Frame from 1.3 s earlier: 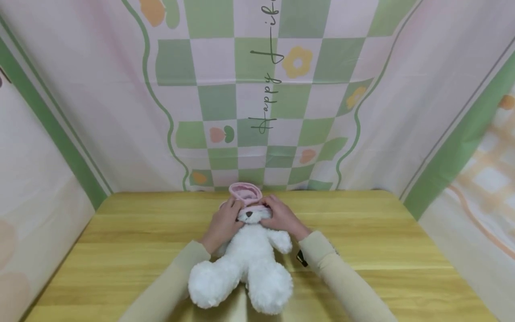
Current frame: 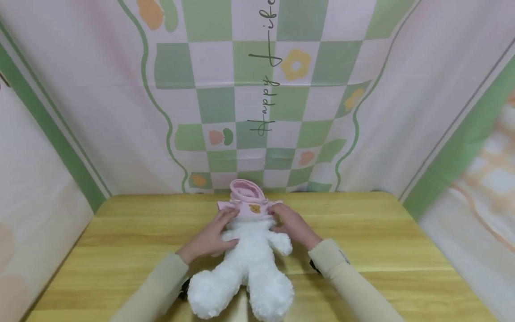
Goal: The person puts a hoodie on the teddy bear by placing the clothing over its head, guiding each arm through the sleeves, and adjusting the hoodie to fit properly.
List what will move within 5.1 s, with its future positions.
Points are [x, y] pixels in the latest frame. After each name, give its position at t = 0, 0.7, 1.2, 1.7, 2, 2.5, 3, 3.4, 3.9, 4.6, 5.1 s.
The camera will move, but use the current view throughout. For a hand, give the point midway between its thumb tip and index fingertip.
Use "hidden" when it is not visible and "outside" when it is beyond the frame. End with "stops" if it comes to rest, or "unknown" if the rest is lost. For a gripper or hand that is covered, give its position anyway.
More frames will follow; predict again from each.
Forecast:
white teddy bear: [250, 248] [252, 247] [258, 248] [257, 249] [257, 247] [256, 248] [257, 250] stops
small pink hoodie: [249, 204] [252, 205] [253, 206] [255, 209] [256, 205] [253, 207] [256, 210] stops
left hand: [249, 225] [247, 231] [251, 233] [249, 231] [251, 228] [255, 228] [256, 233] [253, 231] [253, 233] stops
right hand: [279, 222] [283, 226] [280, 226] [281, 230] [277, 224] [272, 227] [275, 235] [289, 227] [284, 236] [289, 237] [285, 242]

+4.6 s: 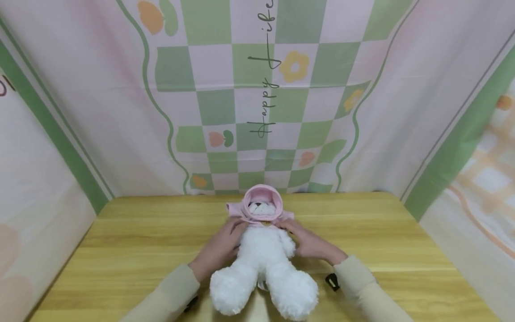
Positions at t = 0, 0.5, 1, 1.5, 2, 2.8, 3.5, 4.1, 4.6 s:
white teddy bear: [262, 250] [260, 253] [258, 251] [259, 250] [259, 250] [264, 249] [267, 249] [256, 252] [249, 250]
small pink hoodie: [262, 212] [259, 213] [258, 212] [255, 212] [254, 212] [259, 202] [262, 198] [257, 198] [255, 195]
left hand: [255, 233] [256, 235] [254, 236] [259, 236] [264, 245] [257, 247] [252, 245] [238, 223] [250, 239]
right hand: [290, 238] [285, 243] [286, 240] [289, 236] [291, 233] [288, 219] [284, 214] [271, 215] [266, 214]

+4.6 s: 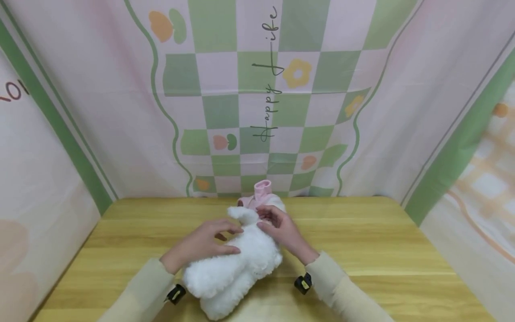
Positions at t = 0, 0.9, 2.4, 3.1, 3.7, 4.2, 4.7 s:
small pink hoodie: [257, 197] [247, 192] [246, 196] [250, 198] [253, 205] [252, 211] [252, 213]
left hand: [252, 240] [243, 244] [256, 225] [260, 227] [259, 221] [260, 229] [260, 228]
right hand: [268, 216] [271, 239] [273, 221] [270, 205] [273, 215] stops

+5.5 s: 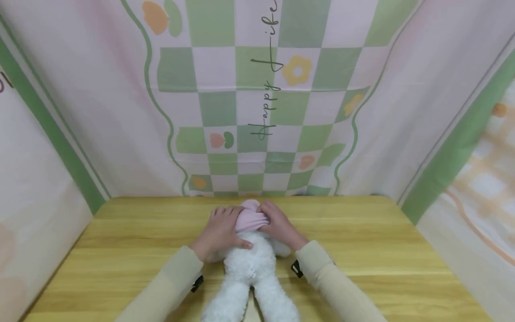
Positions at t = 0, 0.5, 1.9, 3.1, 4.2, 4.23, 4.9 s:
white teddy bear: [250, 253] [253, 256] [255, 262] stops
small pink hoodie: [250, 217] [251, 221] [254, 228] [254, 228] [255, 230] [255, 230] [257, 233]
right hand: [267, 221] [269, 222] [272, 227] [274, 227] [275, 227] [275, 227] [275, 233]

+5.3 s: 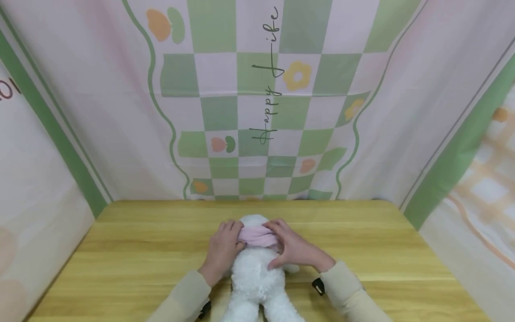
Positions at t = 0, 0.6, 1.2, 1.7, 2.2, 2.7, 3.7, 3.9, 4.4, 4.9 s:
small pink hoodie: [257, 236] [261, 239] [259, 245] [257, 240] [250, 243] [249, 243] [251, 244] [253, 243] [254, 250] [255, 247]
left hand: [256, 236] [262, 253] [261, 254] [262, 253] [258, 225] [259, 226] [267, 225] [268, 222] [266, 213] [261, 235]
right hand: [275, 245] [279, 246] [278, 252] [272, 249] [271, 252] [272, 255] [270, 261] [270, 258] [272, 268] [271, 262]

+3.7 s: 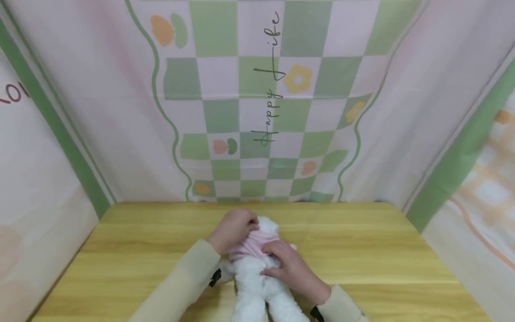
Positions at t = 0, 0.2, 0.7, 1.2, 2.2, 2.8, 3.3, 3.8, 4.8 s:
white teddy bear: [257, 271] [257, 271] [259, 274] [259, 272] [261, 269] [263, 261] [262, 253] stops
small pink hoodie: [253, 245] [254, 244] [255, 251] [257, 248] [260, 254] [263, 237] [260, 228] stops
left hand: [269, 227] [270, 223] [267, 215] [263, 236] [259, 266] [258, 257] [264, 250] stops
right hand: [272, 262] [272, 260] [273, 269] [273, 263] [276, 267] [286, 257] [285, 248] [283, 251] [284, 243]

